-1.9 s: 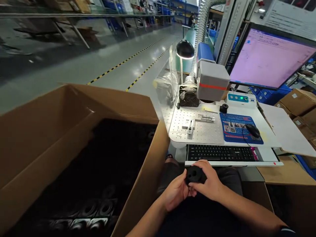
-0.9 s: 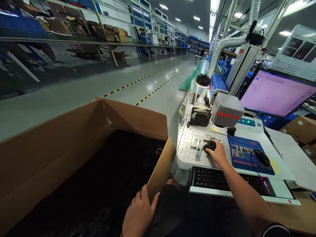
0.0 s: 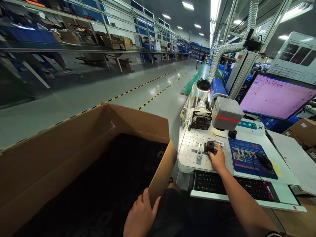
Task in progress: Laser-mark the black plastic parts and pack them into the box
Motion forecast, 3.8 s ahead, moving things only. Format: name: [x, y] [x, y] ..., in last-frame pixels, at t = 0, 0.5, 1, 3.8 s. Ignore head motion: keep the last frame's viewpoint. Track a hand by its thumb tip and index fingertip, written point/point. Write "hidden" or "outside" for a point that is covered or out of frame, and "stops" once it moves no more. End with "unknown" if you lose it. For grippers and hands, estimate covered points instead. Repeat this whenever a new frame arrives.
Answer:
black round plastic part: [211, 147] [211, 148] [211, 148] outside
left hand: [157, 197]/[145, 190] [155, 197]/[148, 192] [161, 162]/[160, 155] unknown
right hand: [210, 152]/[216, 144] [213, 157]/[220, 149] [221, 200]/[218, 187] outside

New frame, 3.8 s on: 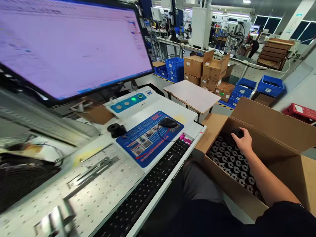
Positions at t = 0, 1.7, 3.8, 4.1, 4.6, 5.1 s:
black round plastic part: hidden hidden [75, 200] [67, 204] [67, 204] [79, 200]
right hand: [233, 133]/[238, 129] [168, 207]/[162, 186] [80, 208]/[86, 181] [82, 208]/[93, 178] [87, 203]/[91, 180] [94, 201]/[91, 185]

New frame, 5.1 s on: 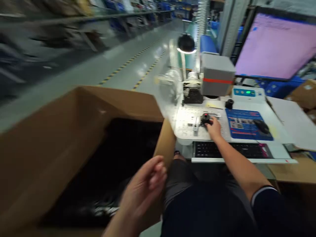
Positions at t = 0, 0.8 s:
left hand: [162, 156]/[164, 161] [144, 171]/[138, 178]

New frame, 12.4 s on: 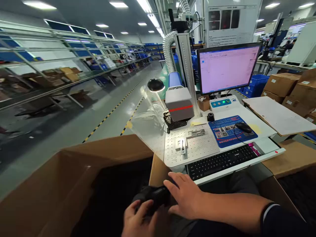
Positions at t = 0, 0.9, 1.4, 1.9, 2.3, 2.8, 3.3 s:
black round plastic part: [159, 196] [192, 141] stops
black round plastic part: hidden [129, 218] [132, 215] [133, 216] [134, 216] stops
right hand: [169, 214]/[165, 183] [191, 145]/[193, 137] [190, 143]/[191, 135] unknown

